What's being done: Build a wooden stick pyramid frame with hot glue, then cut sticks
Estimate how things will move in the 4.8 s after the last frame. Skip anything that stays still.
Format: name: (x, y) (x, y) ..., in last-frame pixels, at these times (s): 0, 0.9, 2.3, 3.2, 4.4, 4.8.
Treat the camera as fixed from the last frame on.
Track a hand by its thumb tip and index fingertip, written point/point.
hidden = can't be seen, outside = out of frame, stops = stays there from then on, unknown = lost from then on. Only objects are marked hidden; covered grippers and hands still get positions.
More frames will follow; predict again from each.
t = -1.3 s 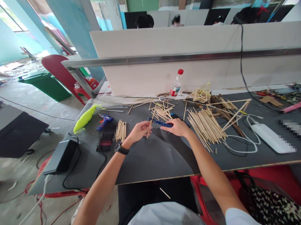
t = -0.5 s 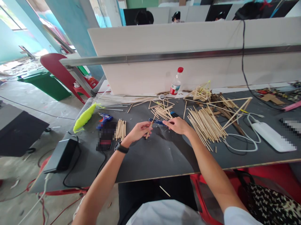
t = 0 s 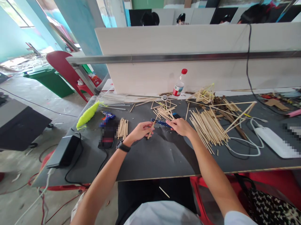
blue cutting pliers: (163, 123) (162, 123) (162, 124) (169, 115) (176, 111) (176, 111)
short wooden stick: (150, 132) (151, 131) (150, 132) (148, 120) hidden hidden
wooden stick: (153, 125) (153, 125) (152, 125) (149, 118) hidden hidden
left hand: (155, 129)/(155, 125) (155, 129)/(155, 125) (156, 130)/(152, 128) (150, 121)/(149, 123) (163, 110)/(164, 112) (164, 112)/(164, 114)
right hand: (166, 121)/(174, 131) (166, 120)/(174, 130) (168, 119)/(170, 127) (176, 113)/(174, 126) (183, 110)/(179, 123) (184, 110)/(179, 123)

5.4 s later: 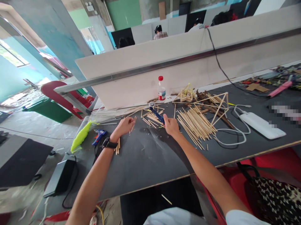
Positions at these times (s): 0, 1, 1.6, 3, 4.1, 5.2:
blue cutting pliers: (159, 116) (156, 120) (158, 117) (160, 116) (159, 116) (166, 112)
short wooden stick: (132, 127) (151, 139) hidden hidden (119, 139) (122, 134)
left hand: (134, 123)/(134, 125) (149, 140)/(148, 144) (143, 123)/(142, 122) (114, 137)/(117, 138) (120, 133)/(122, 133) (122, 136)/(121, 138)
right hand: (164, 115)/(164, 127) (160, 118)/(161, 130) (163, 115)/(163, 128) (165, 114)/(164, 127) (165, 115)/(163, 127) (172, 111)/(166, 123)

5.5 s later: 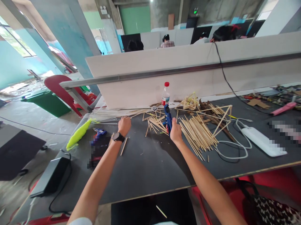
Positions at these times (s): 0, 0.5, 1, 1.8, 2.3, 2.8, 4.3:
blue cutting pliers: (168, 119) (169, 117) (169, 118) (165, 119) (157, 126) (150, 135) (155, 129)
long wooden stick: hidden hidden hidden (126, 116) (138, 132) (136, 137) (143, 132)
left hand: (130, 121)/(130, 122) (131, 114)/(133, 116) (132, 113)/(133, 114) (124, 114)/(123, 115) (138, 133)/(136, 134) (129, 130)/(131, 132) (141, 136)/(144, 142)
right hand: (175, 117)/(167, 128) (175, 116)/(167, 127) (175, 116)/(167, 127) (167, 119)/(163, 129) (153, 130)/(153, 131) (146, 148)/(149, 149) (150, 136)/(151, 136)

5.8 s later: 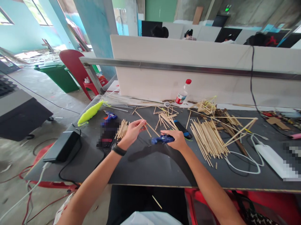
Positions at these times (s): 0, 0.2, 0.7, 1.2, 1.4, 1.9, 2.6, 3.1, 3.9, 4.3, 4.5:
blue cutting pliers: (164, 139) (170, 129) (163, 126) (163, 125) (162, 125) (165, 123) (168, 122) (166, 122) (166, 123) (165, 126) (165, 126)
short wooden stick: (148, 131) (149, 133) (153, 136) (155, 142) (152, 142) (156, 140) (159, 138) stops
long wooden stick: (147, 124) (149, 125) (153, 129) (157, 129) stops
left hand: (147, 121)/(147, 125) (149, 123)/(148, 127) (154, 128)/(154, 129) (157, 132)/(155, 131) (158, 132)/(155, 134) (159, 134)/(159, 131) (161, 136)/(163, 138) (160, 135)/(162, 138) (160, 135)/(161, 136) (161, 137)/(161, 136) (161, 137)/(161, 137)
right hand: (164, 138)/(159, 133) (161, 134)/(160, 133) (156, 135)/(157, 135) (156, 135)/(157, 136) (156, 135)/(157, 137) (157, 132)/(159, 135) (159, 130)/(161, 134) (158, 131)/(159, 134) stops

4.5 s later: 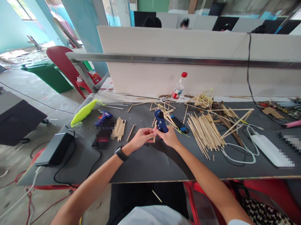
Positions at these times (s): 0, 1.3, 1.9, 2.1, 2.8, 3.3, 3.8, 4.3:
short wooden stick: (154, 136) (146, 128) (148, 131) (148, 132) (149, 139) (154, 139) stops
long wooden stick: (155, 128) (150, 116) (152, 124) (152, 124) stops
left hand: (157, 134)/(157, 134) (148, 129)/(150, 125) (152, 133)/(152, 128) stops
right hand: (154, 129)/(155, 131) (160, 127)/(163, 133) stops

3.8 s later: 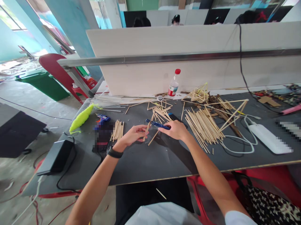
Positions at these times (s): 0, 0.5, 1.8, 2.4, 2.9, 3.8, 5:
blue cutting pliers: (159, 125) (159, 125) (157, 125) (157, 126) (157, 126) (159, 121) (169, 113)
long wooden stick: (149, 126) (149, 126) (148, 126) (148, 126) (148, 126) (151, 131) (136, 122)
left hand: (150, 133)/(150, 129) (150, 133)/(150, 129) (150, 131)/(149, 130) (150, 131)/(149, 130) (150, 132)/(149, 130) (151, 134)/(153, 133) (137, 124)/(137, 127)
right hand: (159, 128)/(163, 129) (158, 127)/(163, 130) (160, 124)/(163, 129) (161, 123)/(168, 133) (163, 121)/(167, 130) (163, 119)/(167, 128) (169, 114)/(171, 122)

